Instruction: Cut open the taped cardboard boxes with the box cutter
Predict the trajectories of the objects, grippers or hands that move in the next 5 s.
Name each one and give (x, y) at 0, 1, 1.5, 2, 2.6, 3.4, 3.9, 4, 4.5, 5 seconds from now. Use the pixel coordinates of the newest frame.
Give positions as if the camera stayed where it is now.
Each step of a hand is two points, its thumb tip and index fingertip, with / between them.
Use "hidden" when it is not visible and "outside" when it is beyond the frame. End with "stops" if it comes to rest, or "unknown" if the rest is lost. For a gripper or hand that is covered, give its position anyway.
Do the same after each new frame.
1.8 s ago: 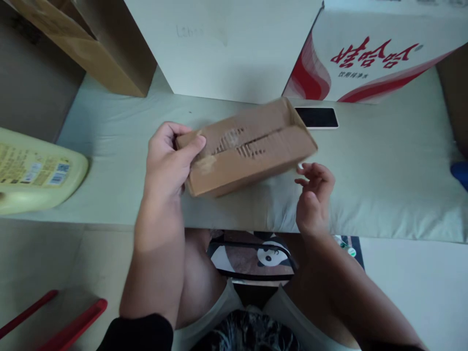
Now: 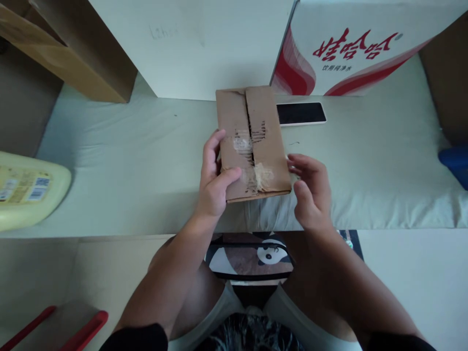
white box cutter: hidden (371, 182) (274, 242) (277, 239) (281, 236) (282, 238) (292, 246) (289, 245) (303, 252) (299, 244)
left hand: (240, 172)/(224, 133) (240, 170)/(224, 136) (242, 174)/(231, 137) (244, 175)/(247, 150) (249, 179)/(249, 166) stops
right hand: (290, 180)/(286, 162) (335, 181)/(351, 169) (267, 220)/(259, 208) unknown

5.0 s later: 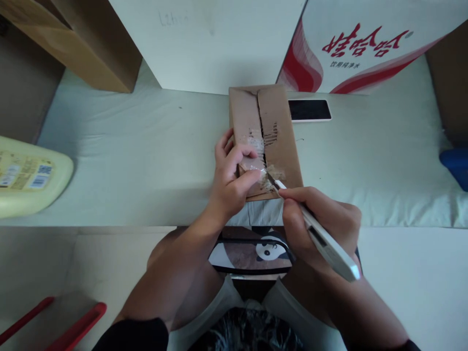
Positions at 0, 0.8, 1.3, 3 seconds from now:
white box cutter: (314, 229) (317, 237) (335, 247) (313, 181)
left hand: (255, 170)/(255, 161) (254, 170)/(253, 160) (252, 170)/(253, 161) (254, 170)/(242, 159)
right hand: (292, 199)/(277, 203) (290, 205)/(277, 208) (296, 209)/(283, 209) (275, 193)/(301, 166)

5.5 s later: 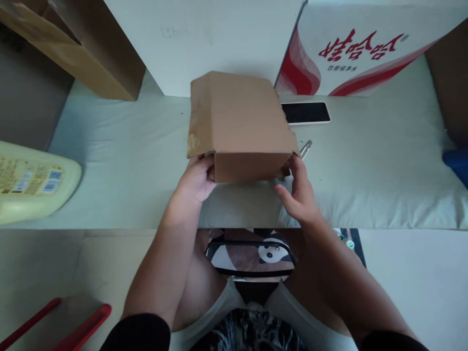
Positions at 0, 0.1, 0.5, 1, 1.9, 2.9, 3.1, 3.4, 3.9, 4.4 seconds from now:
small brown cardboard box with torn tape: (244, 130) (249, 130) (258, 130) (251, 133) (256, 146) (257, 201) (258, 198) (253, 181) (239, 128) outside
right hand: (273, 187)/(284, 155) (273, 186)/(280, 162) (277, 175)/(289, 164) (286, 172)/(297, 164) (314, 161)/(312, 180) (324, 172)/(298, 170) (303, 168)/(322, 139) (325, 154)/(321, 147) (293, 169)/(294, 181) outside

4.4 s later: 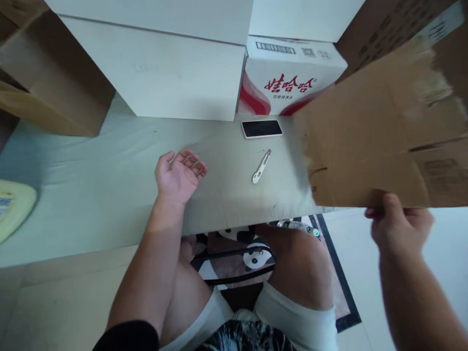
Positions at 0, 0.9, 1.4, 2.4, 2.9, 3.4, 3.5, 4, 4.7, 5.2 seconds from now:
brown cardboard box with clear tape and tabbed flaps: hidden hidden hidden (193, 172) (209, 170) (198, 175) (205, 173) (208, 175) (194, 167) (235, 134)
left hand: (172, 148)/(185, 153) (127, 148)/(142, 149) (14, 188)/(24, 193) (86, 149)/(126, 152) (158, 143)/(166, 131) (145, 147)/(152, 153) (156, 142)/(161, 146) (181, 150)/(184, 139) unknown
right hand: (376, 192)/(387, 200) (276, 139)/(275, 133) outside (228, 187)/(251, 151) (246, 198)/(234, 180) (228, 201)/(234, 175) (228, 209)/(229, 185) (240, 192)/(231, 187) (251, 177)/(231, 175) (250, 185)/(249, 156)

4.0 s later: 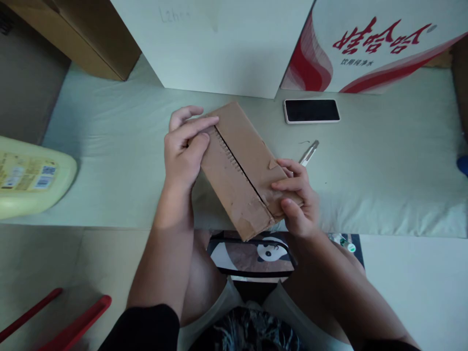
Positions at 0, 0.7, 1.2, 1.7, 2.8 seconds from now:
white box cutter: (309, 155) (309, 155) (309, 155) (309, 155) (290, 161)
brown cardboard box with clear tape and tabbed flaps: (241, 171) (223, 156) (283, 117) (248, 157) (248, 158)
right hand: (281, 200)/(268, 191) (297, 180)/(265, 171) (295, 191)/(298, 150) (283, 196)/(270, 169) (282, 179)/(277, 172)

